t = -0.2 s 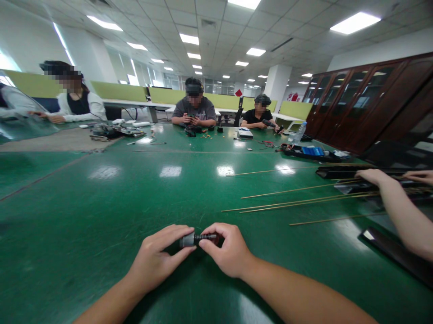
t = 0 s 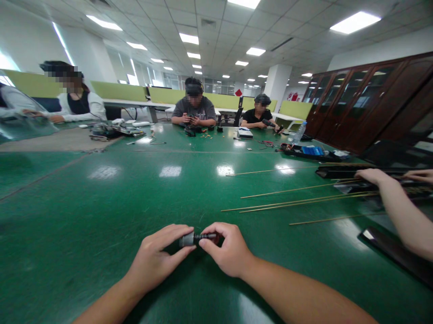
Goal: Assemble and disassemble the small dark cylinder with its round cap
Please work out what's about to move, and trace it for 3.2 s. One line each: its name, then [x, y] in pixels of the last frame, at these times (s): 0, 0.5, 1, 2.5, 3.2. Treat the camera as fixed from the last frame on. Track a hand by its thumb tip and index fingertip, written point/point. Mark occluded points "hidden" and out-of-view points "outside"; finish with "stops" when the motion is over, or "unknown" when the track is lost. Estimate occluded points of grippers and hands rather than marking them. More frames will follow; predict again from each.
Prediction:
right hand: [202, 241]/[201, 239] [204, 239]/[203, 237] [205, 239]/[204, 237] [208, 236]/[207, 235] [209, 235]/[209, 234]

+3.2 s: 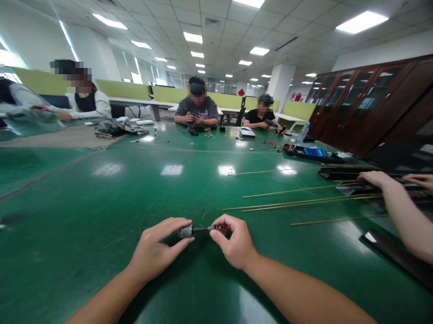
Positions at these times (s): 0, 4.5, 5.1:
small dark cylinder with round gray cap: [198, 230] [108, 236] [200, 237]
left hand: [189, 239]/[191, 223] [143, 235]/[136, 214] [196, 248]/[199, 227]
right hand: [213, 231]/[212, 231] [217, 227]/[207, 228] [216, 245]/[208, 225]

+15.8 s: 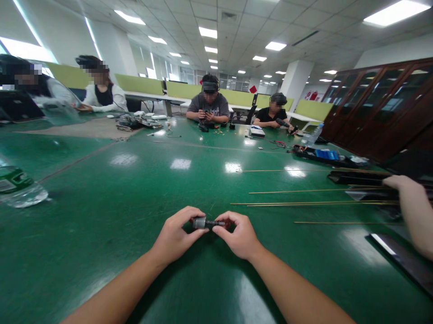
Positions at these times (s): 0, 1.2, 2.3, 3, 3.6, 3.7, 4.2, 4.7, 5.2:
right hand: [216, 228]/[216, 224] [206, 232]/[203, 226] [214, 226]/[210, 222] [216, 228]/[213, 222] [217, 227]/[216, 223] [217, 227]/[216, 223] [218, 225]/[216, 221] stops

